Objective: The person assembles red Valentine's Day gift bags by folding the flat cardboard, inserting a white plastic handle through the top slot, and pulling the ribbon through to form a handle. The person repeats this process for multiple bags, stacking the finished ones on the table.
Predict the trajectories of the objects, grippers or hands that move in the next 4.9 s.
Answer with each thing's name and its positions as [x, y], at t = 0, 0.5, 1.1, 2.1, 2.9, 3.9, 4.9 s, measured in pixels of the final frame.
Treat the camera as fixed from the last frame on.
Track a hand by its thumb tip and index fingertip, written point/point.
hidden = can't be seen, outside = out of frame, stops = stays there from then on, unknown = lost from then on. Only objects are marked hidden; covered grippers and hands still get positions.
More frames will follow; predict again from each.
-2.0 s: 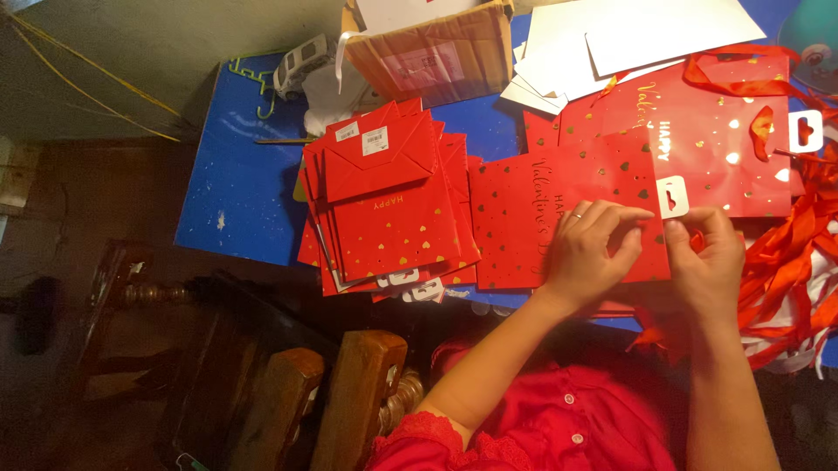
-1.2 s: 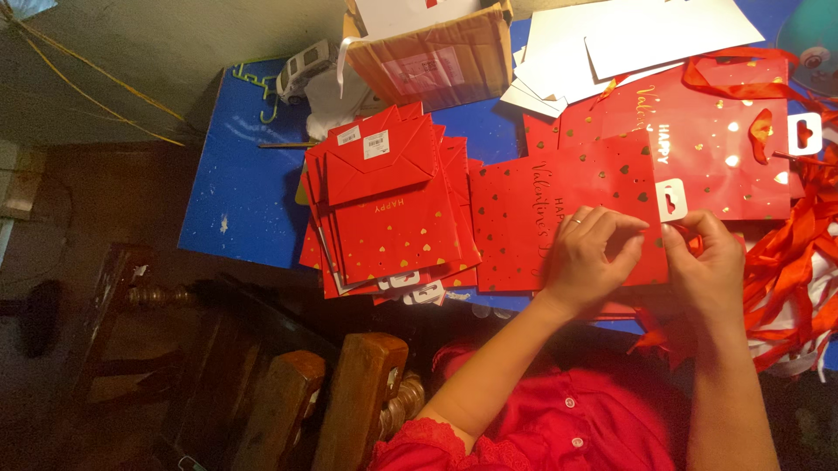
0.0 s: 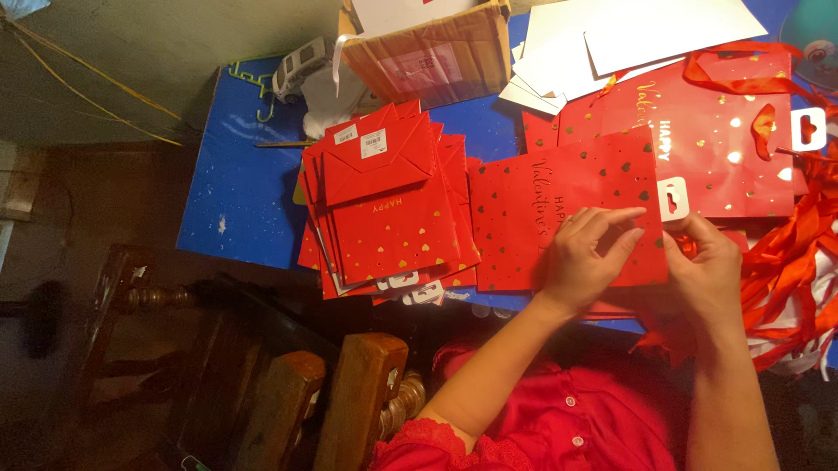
red Valentine's gift bag with gold hearts: [567, 212] [522, 209] [510, 204] [434, 178] [298, 187] [236, 236] [195, 201]
left hand: [638, 234]/[639, 217] [582, 228]/[577, 223] [561, 219]/[561, 212] [469, 190]/[465, 188] [279, 198]/[308, 181] [251, 259]/[253, 220] [55, 308]/[29, 309]
right hand: [662, 232]/[657, 220] [610, 226]/[609, 223] [595, 221]/[593, 214] [508, 184]/[510, 190] [351, 193]/[352, 197] [345, 218]/[345, 201] [241, 228]/[247, 229]

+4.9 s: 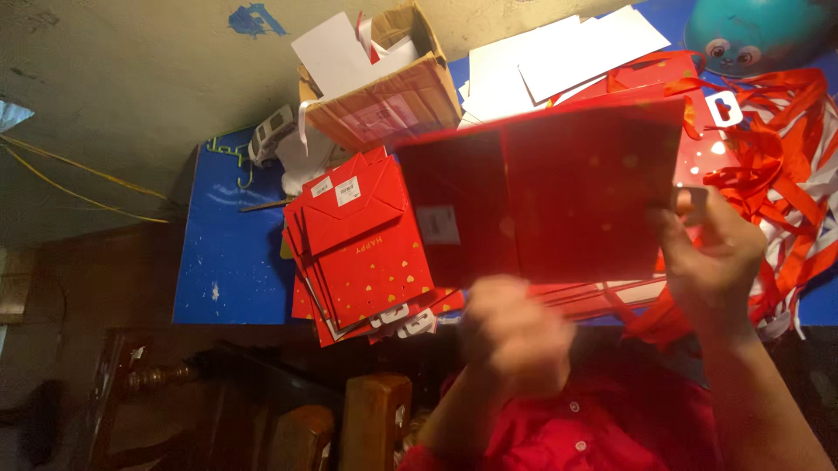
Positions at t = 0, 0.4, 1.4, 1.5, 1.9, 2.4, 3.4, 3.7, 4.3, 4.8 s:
red Valentine's gift bag with gold hearts: [543, 196] [577, 207] [581, 194] [582, 189] [603, 183] [612, 214] [619, 200] stops
red satin ribbon: hidden [648, 197] hidden hidden hidden [659, 180] [679, 178] [680, 173] [672, 176] [677, 179]
left hand: [558, 331]/[554, 333] [629, 197]/[624, 183] [633, 158]/[617, 158] [634, 162]/[622, 159] [667, 149]/[661, 147] [647, 187]/[644, 191] [664, 189]/[657, 193] [701, 180]/[669, 162] [664, 164]/[654, 167] [672, 170]/[665, 172]
right hand: [655, 209]/[658, 209] [677, 200]/[677, 180] [657, 160]/[647, 142] [657, 164]/[648, 139] [679, 155]/[678, 152] [720, 155]/[703, 168] [710, 181]/[706, 174] [708, 179]/[704, 172] stops

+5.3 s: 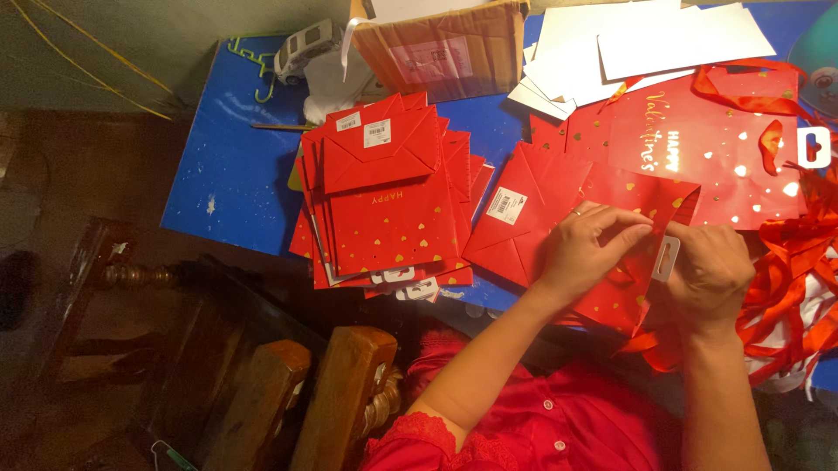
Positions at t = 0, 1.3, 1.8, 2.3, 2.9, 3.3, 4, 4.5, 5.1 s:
left hand: [656, 226]/[651, 222] [627, 213]/[620, 212] [633, 223]/[625, 218] [644, 230]/[634, 228] [646, 230]/[638, 226] [635, 217]/[625, 212] [637, 222]/[629, 217] [638, 223]/[630, 218] [631, 219]/[621, 217]

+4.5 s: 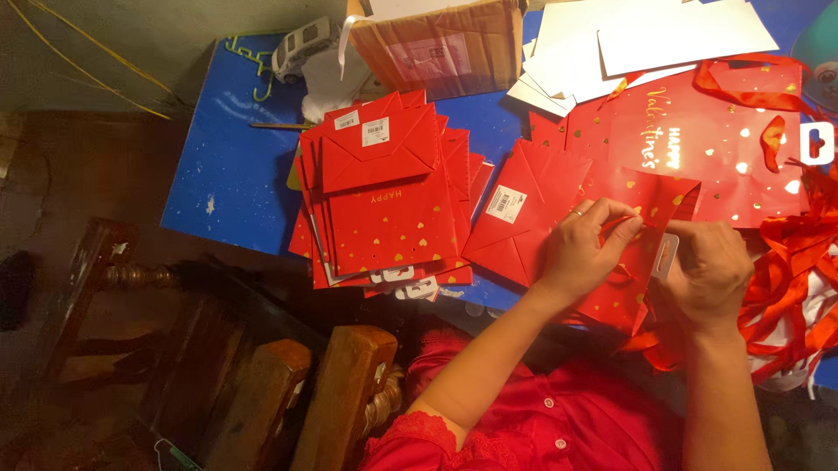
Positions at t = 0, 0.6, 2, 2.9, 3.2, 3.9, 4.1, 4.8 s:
red Valentine's gift bag with gold hearts: [576, 232] [577, 233] [574, 235] [661, 150] [721, 101] [640, 204] [628, 212] [620, 220]
red satin ribbon: [644, 225] [640, 224] [635, 223] hidden hidden [616, 297] stops
left hand: [637, 220]/[629, 215] [629, 217]/[620, 214] [624, 215]/[614, 212] [675, 245]/[666, 253] [784, 281]/[757, 243] [601, 249]/[562, 178] [593, 234]/[560, 180] [595, 235]/[570, 190]
right hand: [662, 237]/[667, 232] [661, 238]/[665, 232] [668, 240]/[660, 231] [780, 186]/[761, 173] [803, 211]/[786, 191] [755, 217]/[773, 190] [650, 203]/[646, 197] [610, 227]/[618, 230]

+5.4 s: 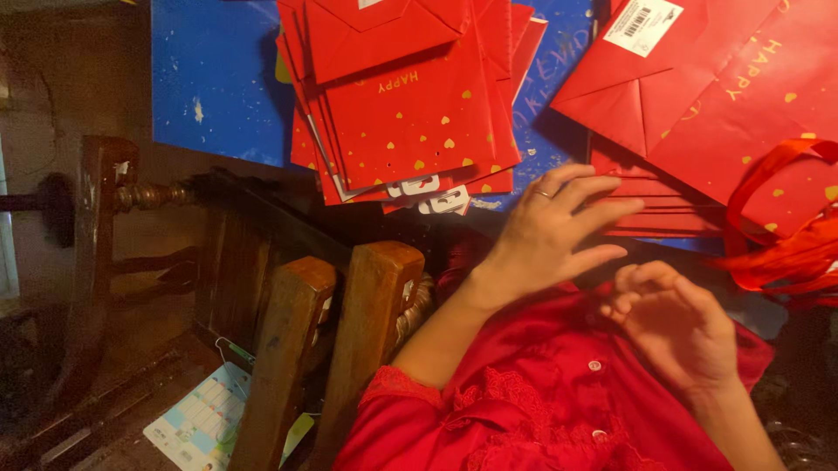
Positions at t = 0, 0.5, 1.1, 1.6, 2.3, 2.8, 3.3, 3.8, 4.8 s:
red Valentine's gift bag with gold hearts: [720, 89] [720, 89] [720, 89] [720, 89] [720, 89] outside outside outside outside
red satin ribbon: [759, 177] [759, 177] [759, 177] [759, 177] outside outside outside outside [828, 10]
left hand: [615, 245]/[630, 200] [619, 211]/[650, 169] [616, 218]/[638, 153] [704, 101]/[751, 59] outside outside outside outside outside
right hand: [686, 280]/[641, 286] [690, 274]/[643, 259] [661, 265]/[619, 239] [763, 188]/[756, 171] outside outside outside [830, 88]/outside outside

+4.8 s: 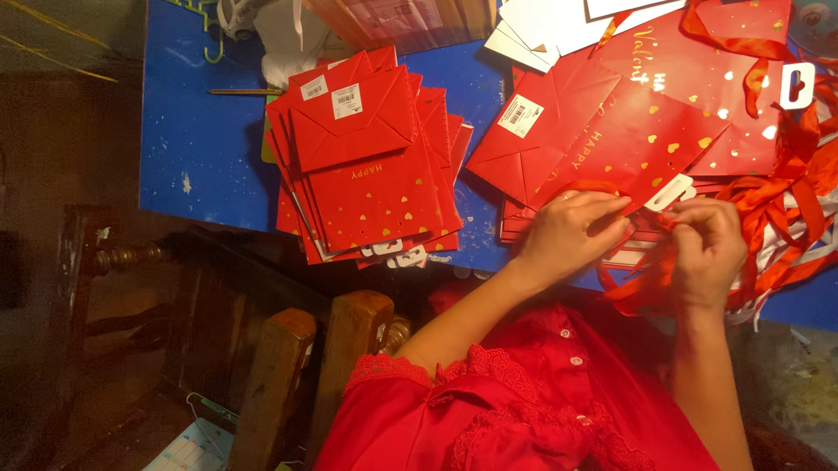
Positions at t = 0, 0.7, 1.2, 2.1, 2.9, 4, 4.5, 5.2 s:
red satin ribbon: [615, 199] [635, 222] [635, 223] [623, 206] [620, 217] [625, 209] stops
left hand: [627, 226]/[626, 199] [625, 229]/[621, 209] [628, 231]/[624, 209] [623, 219]/[627, 203] [624, 215]/[621, 205] [614, 202]/[614, 194] stops
right hand: [680, 223]/[676, 223] [660, 220]/[662, 225] [639, 218]/[650, 203] [649, 219]/[658, 206] [646, 226]/[656, 204] [674, 209]/[682, 212] [658, 220]/[666, 205] [652, 222]/[668, 202]

